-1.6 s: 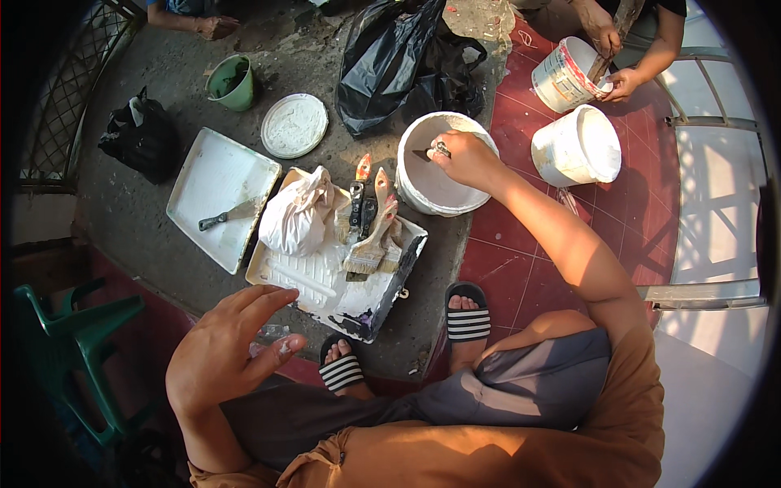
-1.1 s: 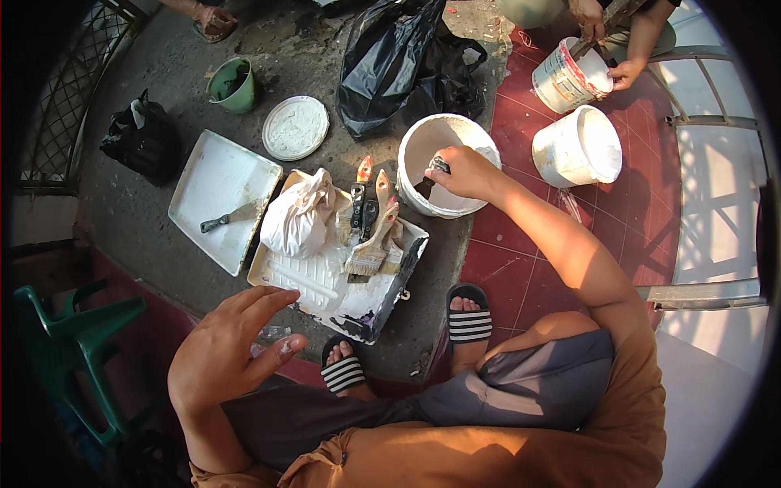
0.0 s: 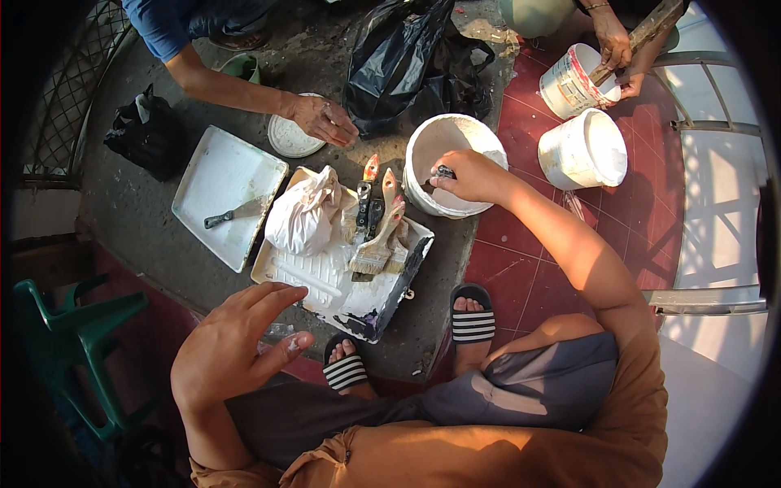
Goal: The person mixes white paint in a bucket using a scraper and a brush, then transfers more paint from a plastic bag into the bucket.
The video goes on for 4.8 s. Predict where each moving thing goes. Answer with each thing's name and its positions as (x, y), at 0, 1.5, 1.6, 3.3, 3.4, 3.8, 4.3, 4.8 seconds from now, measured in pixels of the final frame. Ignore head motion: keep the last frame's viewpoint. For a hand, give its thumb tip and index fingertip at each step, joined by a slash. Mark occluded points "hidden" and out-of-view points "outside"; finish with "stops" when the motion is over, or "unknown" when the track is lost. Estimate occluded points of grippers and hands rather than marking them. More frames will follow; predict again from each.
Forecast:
black-handled metal scraper: (437, 178) (446, 150) (442, 153) (444, 168) (446, 158) (467, 154) (443, 148) (441, 168)
right hand: (437, 179)/(437, 172) (452, 154)/(456, 145) (449, 157)/(452, 149) (446, 172)/(450, 165) (447, 163)/(453, 156) (467, 157)/(474, 149) (447, 153)/(449, 147) (443, 172)/(447, 165)

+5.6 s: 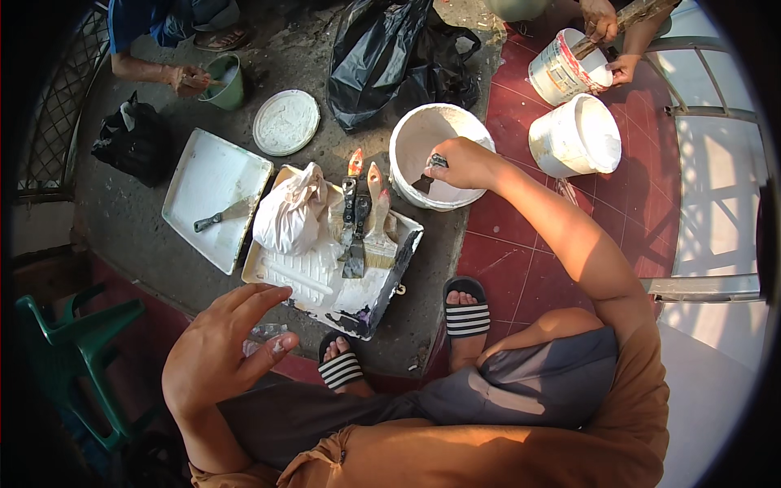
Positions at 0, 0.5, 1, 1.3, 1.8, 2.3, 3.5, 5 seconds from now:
black-handled metal scraper: (430, 172) (447, 142) (442, 132) (429, 159) (422, 146) (445, 133) (434, 166) (444, 156)
white paint mixing bucket: (441, 157) (441, 157) (441, 157) (441, 157) (441, 157) (441, 157) (441, 157) (448, 176)
left hand: (292, 341)/(281, 293) (290, 343)/(278, 296) (292, 341)/(278, 294) (292, 342)/(277, 294) (291, 342)/(276, 293) (291, 342)/(278, 294) (385, 133)/(377, 133) (404, 168)/(397, 160)
right hand: (429, 173)/(436, 163) (446, 144)/(456, 139) (441, 141)/(446, 132) (432, 159)/(437, 151) (423, 151)/(429, 142) (443, 138)/(454, 137) (435, 171)/(440, 164) (454, 165)/(456, 153)

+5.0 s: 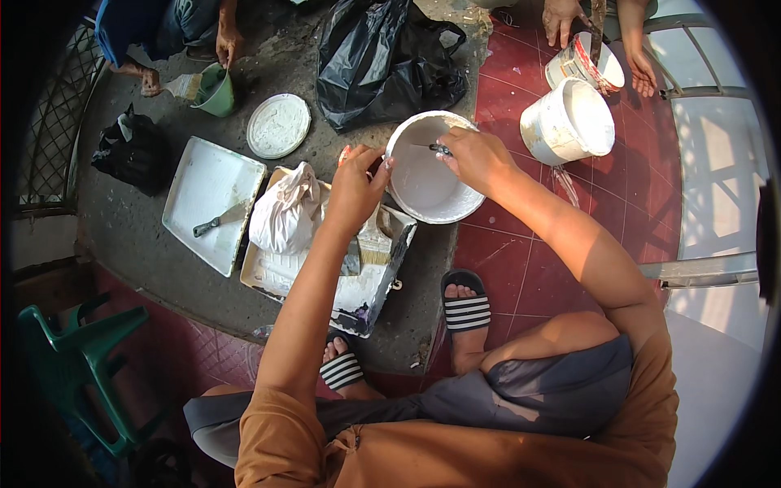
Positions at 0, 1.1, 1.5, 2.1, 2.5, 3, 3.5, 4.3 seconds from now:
black-handled metal scraper: (433, 148) (420, 176) (450, 155) (421, 161) (449, 161) (436, 183) (436, 148) (444, 180)
right hand: (443, 156)/(445, 144) (427, 183)/(429, 169) (451, 161)/(459, 154) (445, 179)/(429, 166) (458, 172)/(459, 158) (436, 186)/(449, 181) (438, 160)/(442, 145) (449, 186)/(452, 174)

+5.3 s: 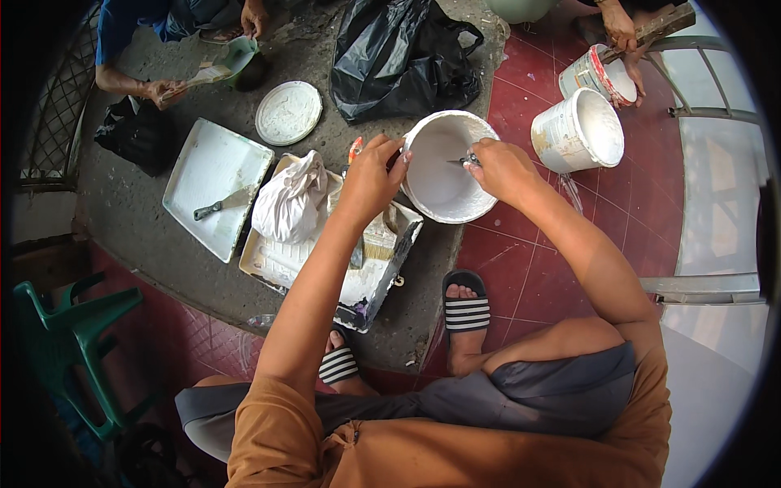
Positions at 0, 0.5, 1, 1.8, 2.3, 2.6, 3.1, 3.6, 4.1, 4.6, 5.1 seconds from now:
black-handled metal scraper: (465, 160) (437, 171) (448, 154) (439, 177) (473, 160) (471, 163) (469, 175) (443, 176) (441, 177) (445, 170) (455, 189)
white paint mixing bucket: (450, 166) (455, 167) (457, 170) (463, 178) (468, 178) (465, 177) (461, 181) (460, 179) (456, 178) (449, 171) (453, 172)
left hand: (409, 155)/(402, 143) (409, 156)/(403, 144) (415, 157)/(409, 147) (421, 160)/(417, 144) (431, 162)/(428, 147) (427, 161)/(421, 145) (422, 163)/(419, 148) (416, 163)/(413, 146) (410, 161)/(408, 146) stops
right hand: (469, 167)/(475, 159) (447, 183)/(445, 165) (455, 170)/(458, 158) (448, 188)/(451, 172) (478, 173)/(481, 162) (477, 175)/(480, 164) (468, 182)/(476, 177) (444, 176)/(454, 172) (440, 184)/(445, 173) (450, 182)/(453, 169) (460, 195)/(459, 181)

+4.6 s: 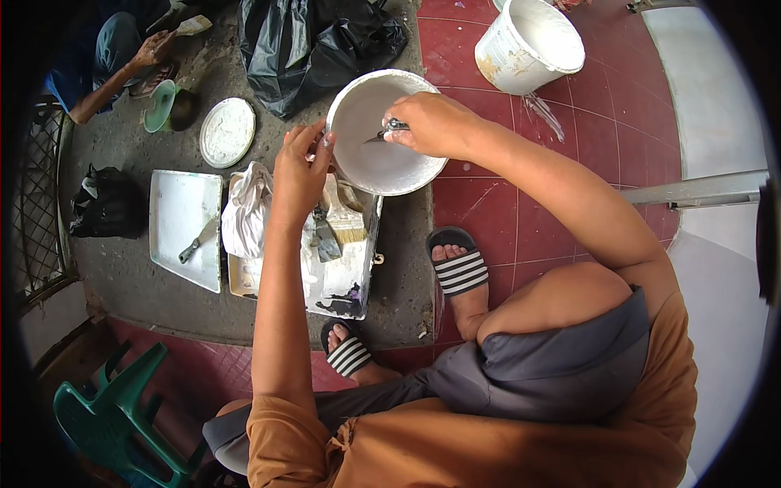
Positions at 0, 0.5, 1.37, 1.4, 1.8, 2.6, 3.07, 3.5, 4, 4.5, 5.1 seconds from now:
black-handled metal scraper: (386, 132) (403, 148) (389, 121) (391, 116) (401, 141) (383, 137) (398, 145) (398, 107) (413, 135) (407, 117) (392, 145)
left hand: (333, 135)/(329, 122) (338, 134)/(331, 121) (346, 132)/(337, 118) stops
right hand: (394, 143)/(395, 128) (410, 153)/(406, 138) (394, 137)/(395, 121) (395, 129)/(397, 113) (406, 145)/(409, 132) (392, 144)/(392, 131) (405, 151)/(408, 140) (404, 120)/(405, 108) (420, 146)/(421, 133) (420, 125)/(422, 116) (394, 153)/(403, 141)

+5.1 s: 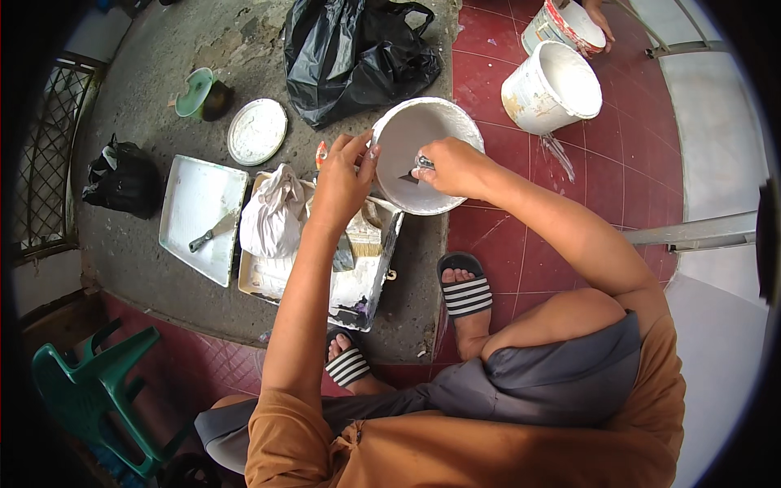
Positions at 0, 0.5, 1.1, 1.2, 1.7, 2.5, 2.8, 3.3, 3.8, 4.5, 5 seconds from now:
black-handled metal scraper: (417, 168) (428, 147) (435, 149) (440, 161) (446, 165) (453, 164) (442, 165) (430, 166) (408, 161) stops
right hand: (419, 176)/(428, 166) (426, 152)/(436, 143) (439, 156)/(438, 140) (447, 162)/(445, 148) (454, 168)/(449, 155) (469, 169)/(457, 157) (461, 169)/(449, 157) (441, 173)/(441, 161) (420, 168)/(424, 155) stops

